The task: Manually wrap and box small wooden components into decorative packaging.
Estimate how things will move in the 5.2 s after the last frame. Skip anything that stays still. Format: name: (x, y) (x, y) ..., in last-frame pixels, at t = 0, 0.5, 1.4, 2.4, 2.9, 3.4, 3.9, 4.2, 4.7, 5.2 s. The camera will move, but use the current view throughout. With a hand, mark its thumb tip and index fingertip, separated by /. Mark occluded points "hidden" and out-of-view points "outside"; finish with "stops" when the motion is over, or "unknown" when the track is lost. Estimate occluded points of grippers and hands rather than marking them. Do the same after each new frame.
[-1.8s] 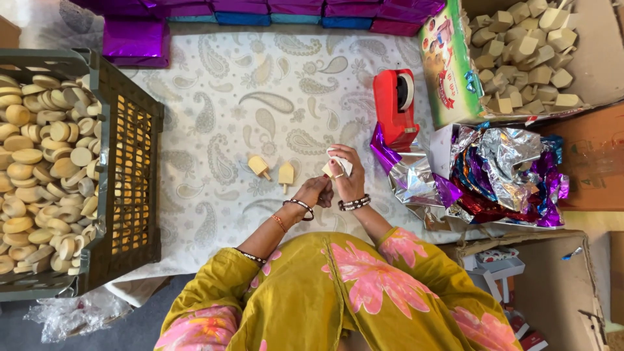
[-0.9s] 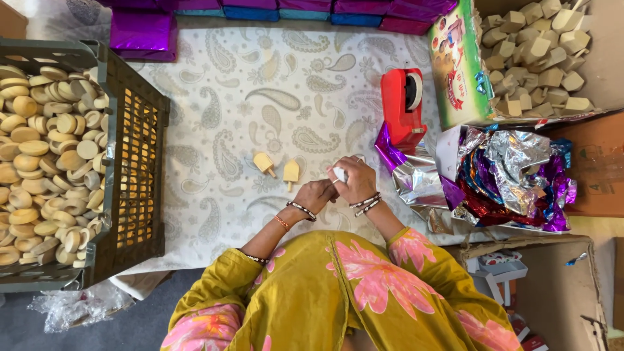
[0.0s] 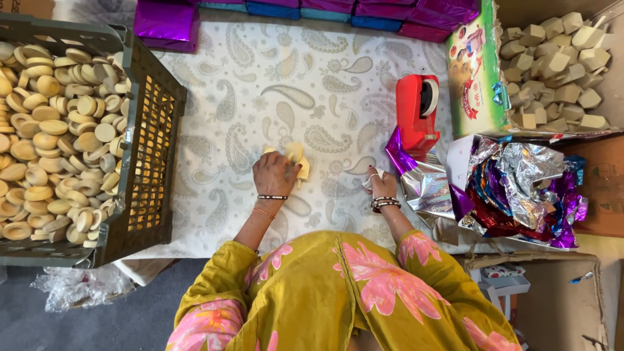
wooden faceted spinning top: (293, 152) (283, 138) (283, 138) (283, 138) (283, 138) (282, 140) (311, 153) (325, 167) (346, 189) (341, 185)
wooden faceted spinning top: (269, 152) (269, 152) hidden (348, 177) (274, 159) (267, 159) (259, 158) stops
small white cloth: (371, 179) (372, 180) (339, 173) (364, 165) (353, 186) (352, 187) (358, 171) (338, 179) (351, 173) (354, 169)
left hand: (299, 167)/(288, 165) (276, 169)/(267, 152) (330, 172)/(330, 168) (332, 176)/(332, 177) (264, 158)/(261, 155) (270, 143)/(268, 140) (300, 159)/(298, 160) (331, 193)/(328, 196) (334, 193)/(334, 197) (331, 191)/(330, 201)
right hand: (370, 166)/(368, 181) (371, 166)/(368, 181) (330, 170)/(331, 159) (359, 157)/(350, 165) (364, 171)/(363, 183) (362, 170)/(362, 182) (375, 155)/(373, 160) (328, 177)/(333, 172) (358, 153)/(351, 165) (345, 162)/(342, 170)

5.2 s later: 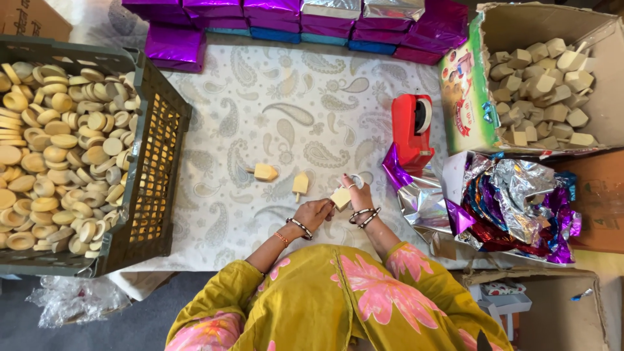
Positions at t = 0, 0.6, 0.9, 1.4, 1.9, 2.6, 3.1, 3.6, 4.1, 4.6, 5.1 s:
wooden faceted spinning top: (340, 198) (229, 155) (224, 156) (228, 149) stops
wooden faceted spinning top: (300, 184) (300, 184) (300, 184) (300, 184) (294, 181) (335, 209) (273, 175) (276, 180) (284, 164) stops
small white cloth: (353, 182) (360, 191) (360, 193) (358, 193) (357, 192) (343, 191) (365, 200) (365, 191) stops
left hand: (331, 204)/(330, 214) (229, 165)/(226, 170) (236, 167)/(216, 154) (306, 187)/(285, 179) (296, 191)/(282, 190) (327, 221)/(326, 224) (266, 182)/(258, 185) (273, 199)/(263, 204) (266, 189)/(262, 193) (269, 189)/(267, 193) (266, 179)/(264, 182)
right hand: (345, 176)/(341, 184) (358, 176)/(355, 187) (357, 178)/(354, 189) (355, 180)/(352, 190) (354, 180)/(351, 190) (338, 185)/(334, 198) (366, 190)/(360, 195) (359, 186)/(361, 191) (345, 206)/(354, 188) (348, 204)/(358, 186) (349, 202)/(365, 182)

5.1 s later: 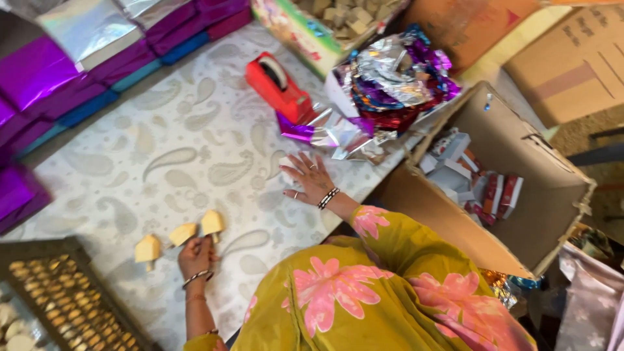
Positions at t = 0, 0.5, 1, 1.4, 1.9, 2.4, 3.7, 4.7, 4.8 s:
wooden faceted spinning top: (182, 234) (182, 234) (182, 234) (182, 234) (182, 234) (182, 234) (174, 257) (140, 286) (140, 286)
wooden faceted spinning top: (212, 223) (212, 223) (212, 223) (212, 223) (212, 223) (212, 223) (197, 238) (159, 268) (159, 268)
small white cloth: (295, 172) (293, 168) (293, 168) (293, 168) (293, 168) (293, 168) (293, 168) (293, 168) (291, 187)
orange and red printed box lid: hidden hidden hidden hidden hidden hidden (514, 116) (229, 231) (230, 231)
left hand: (209, 240)/(210, 244) (192, 233)/(193, 237) (193, 224)/(189, 228) (201, 224)/(193, 226) (197, 227)/(195, 227) (197, 225)/(199, 233) (210, 239)/(199, 232) (216, 267)/(193, 255) (219, 262)/(195, 249)
right hand: (287, 195)/(284, 168) (451, 147)/(455, 144) (447, 197)/(456, 195) (446, 194)/(453, 193) (502, 195)/(512, 191) (493, 202)/(502, 202) (546, 137)/(559, 130) (254, 205)/(253, 188) (264, 201)/(257, 185)

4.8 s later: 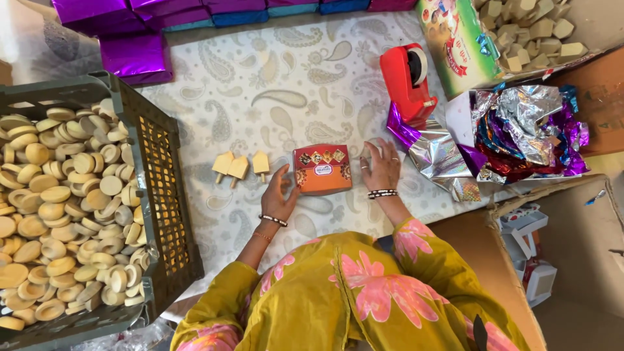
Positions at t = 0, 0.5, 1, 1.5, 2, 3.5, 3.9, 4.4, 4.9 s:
small white cloth: (380, 163) (355, 157) (329, 158) (339, 154) (346, 146) hidden hidden (349, 135) (350, 143)
orange and red printed box lid: (323, 168) (323, 165) (315, 170) (320, 167) (324, 166) (312, 168) (301, 162) (328, 171) (309, 159)
left hand: (299, 188)/(287, 165) (307, 181)/(289, 163) (307, 181)/(290, 163) (308, 180)/(291, 162) (319, 170)/(311, 163) (300, 166)/(279, 141) (288, 158)/(274, 143) (323, 185)/(308, 163) (310, 174)/(285, 154)
right hand: (363, 160)/(367, 142) (353, 155)/(349, 143) (323, 158)/(321, 138) (331, 169)/(337, 147) (345, 159)/(347, 138) (338, 144)/(334, 135) (333, 154)/(329, 139) (357, 140)/(352, 129) (330, 166)/(339, 144)

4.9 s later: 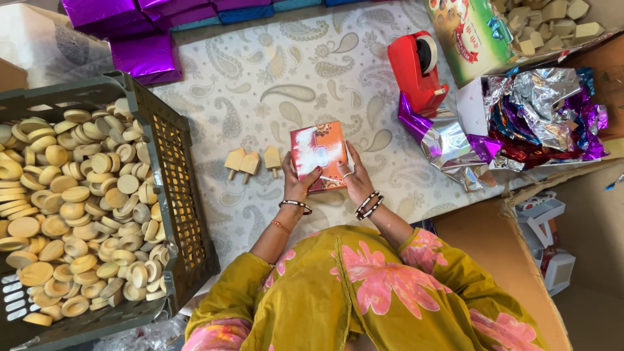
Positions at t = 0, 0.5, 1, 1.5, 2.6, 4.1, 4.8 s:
small white cloth: (360, 140) (361, 148) (305, 171) (364, 141) (392, 152) stops
orange and red printed box lid: (319, 156) (336, 183) (326, 164) (323, 171) (316, 164) (365, 129) (354, 135)
white cardboard box base: hidden hidden hidden hidden (312, 174) (323, 166) (306, 175)
left hand: (320, 172)/(295, 152) (320, 175)/(314, 155) (306, 176)/(300, 166) (308, 175)/(301, 166) (272, 158)/(293, 150) (331, 194)/(308, 144) (294, 184)/(278, 163)
right hand: (341, 162)/(349, 141) (357, 143)/(355, 148) (304, 188)/(299, 163) (362, 147)/(364, 131) (349, 170)/(335, 162) (379, 149)/(380, 141) (394, 143)/(369, 153)

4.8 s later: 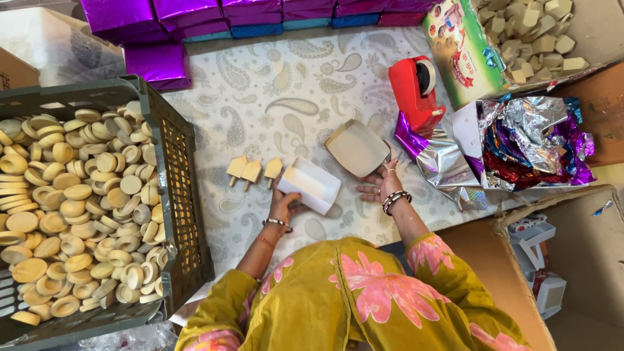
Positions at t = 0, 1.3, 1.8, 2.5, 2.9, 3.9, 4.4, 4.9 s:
white cardboard box base: (309, 185) (325, 189) stops
handful of round wooden discs: hidden hidden hidden hidden hidden (76, 181) (92, 186) (87, 180)
left hand: (297, 193)/(283, 172) (285, 183)/(266, 161) (266, 173)/(245, 151) (99, 225)/(62, 200) (122, 202)/(96, 177) (69, 177)/(70, 167) (104, 187)/(102, 176) (131, 182)/(112, 157)
right hand: (396, 157)/(371, 166) (384, 173)/(380, 178) (384, 175)/(379, 188) stops

